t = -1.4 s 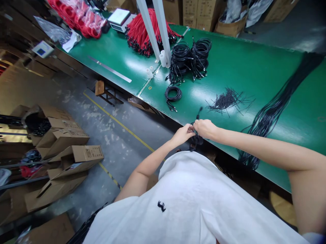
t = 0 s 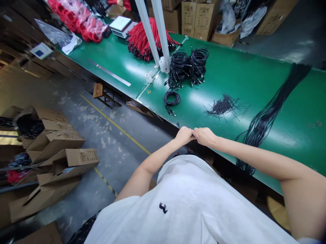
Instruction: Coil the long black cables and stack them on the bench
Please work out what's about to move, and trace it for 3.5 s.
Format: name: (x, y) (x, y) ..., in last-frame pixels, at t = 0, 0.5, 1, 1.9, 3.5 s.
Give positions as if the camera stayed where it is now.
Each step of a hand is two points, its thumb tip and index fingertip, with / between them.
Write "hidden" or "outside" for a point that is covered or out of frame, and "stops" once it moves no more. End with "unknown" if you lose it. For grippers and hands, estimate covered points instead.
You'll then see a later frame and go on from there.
black cable with plugs: (193, 136) (193, 139) (196, 135) (186, 114) (172, 98)
left hand: (196, 138)/(194, 137) (194, 129)/(193, 135) (188, 126)/(193, 130) (178, 104)/(178, 107) (178, 116)/(182, 117)
right hand: (197, 136)/(195, 136) (194, 133)/(193, 138) (207, 126)/(204, 128) (183, 117)/(183, 120) (233, 164)/(233, 163)

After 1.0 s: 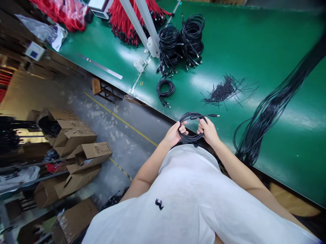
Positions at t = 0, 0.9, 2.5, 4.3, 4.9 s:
black cable with plugs: (192, 127) (180, 105) (166, 88) stops
black cable with plugs: hidden hidden hidden (262, 185) (196, 147)
left hand: (180, 120)/(186, 124) (167, 97)/(169, 100) (173, 107)/(177, 108) (194, 204)/(193, 201) (149, 154)/(155, 153)
right hand: (200, 119)/(198, 121) (178, 108)/(179, 112) (233, 153)/(235, 152) outside (260, 154)/(257, 155)

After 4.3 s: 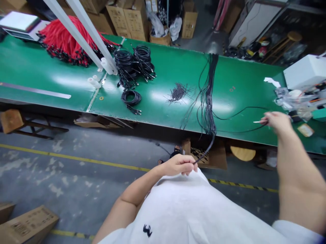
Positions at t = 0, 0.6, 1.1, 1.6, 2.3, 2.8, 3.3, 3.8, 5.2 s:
black cable with plugs: (224, 134) (177, 134) (167, 154) (146, 142) (168, 152) (143, 156) (180, 154) (175, 159) (153, 154)
left hand: (194, 166)/(193, 171) (135, 155)/(140, 155) (167, 158)/(172, 157) (119, 144)/(131, 140) (152, 142)/(160, 146) (125, 150)/(134, 140) (181, 150)/(185, 154) (167, 155)/(173, 161) (140, 148)/(149, 145)
right hand: (246, 114)/(246, 113) (215, 123)/(215, 125) (172, 150)/(175, 152) (195, 134)/(194, 136) (191, 126)/(188, 125) (204, 136)/(201, 133) (184, 141)/(184, 145) (185, 138)/(182, 141) (193, 130)/(193, 133)

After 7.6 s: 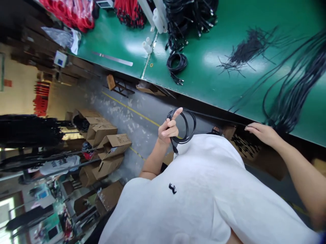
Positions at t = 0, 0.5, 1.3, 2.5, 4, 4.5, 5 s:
black cable with plugs: (182, 126) (184, 121) (194, 141) (185, 135) (182, 130) (182, 126) (198, 117)
left hand: (169, 115)/(175, 108) (192, 124)/(197, 122) (194, 138)/(197, 147) (171, 120)/(174, 133) (169, 126)/(174, 131) (179, 125)/(179, 131) (192, 122)/(192, 124)
right hand: (246, 126)/(245, 128) (217, 139)/(221, 141) (195, 133)/(196, 134) (184, 126)/(177, 119) (190, 126)/(193, 129) (194, 127)/(195, 119) (215, 99)/(215, 100)

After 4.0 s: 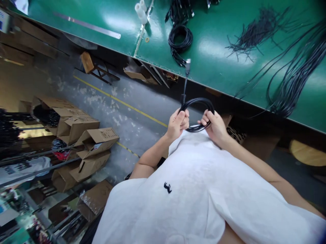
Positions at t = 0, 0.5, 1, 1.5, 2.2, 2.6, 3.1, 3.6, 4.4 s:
black cable with plugs: (197, 115) (195, 108) (214, 94) (230, 70) (247, 53) (224, 62) (215, 79) (221, 79) (220, 66)
black twist tie: hidden hidden hidden hidden (224, 58) (211, 68) hidden hidden hidden
left hand: (184, 109)/(187, 116) (193, 110)/(189, 117) (202, 107)/(200, 110) (214, 79)/(210, 90) (235, 64)/(227, 72) (219, 70)/(214, 72) (212, 81)/(211, 82) (222, 79)/(225, 76) (223, 72)/(221, 73)
right hand: (207, 109)/(206, 114) (209, 111)/(209, 104) (227, 82)/(225, 84) (270, 51)/(280, 53) (229, 66)/(228, 74) (215, 76)/(214, 78) (209, 81)/(207, 85) (223, 73)/(225, 78) (224, 64)/(223, 67)

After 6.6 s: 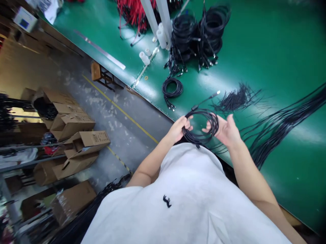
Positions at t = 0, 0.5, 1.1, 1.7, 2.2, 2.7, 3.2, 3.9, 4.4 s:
black cable with plugs: (200, 126) (186, 91) (171, 85) stops
black cable with plugs: hidden hidden hidden hidden (229, 166) (270, 198) (235, 227) (170, 186) (165, 188)
left hand: (187, 114)/(193, 117) (182, 93)/(186, 92) (172, 93)/(167, 87) (174, 115)/(178, 114) (215, 171)/(216, 169) (228, 213)/(238, 201) (182, 177)/(182, 177) (163, 188)/(167, 185) (161, 191)/(166, 187)
right hand: (228, 111)/(208, 116) (200, 96)/(201, 94) (184, 95)/(179, 92) (200, 149)/(200, 150) (224, 168)/(216, 168) (257, 217)/(249, 215) unknown

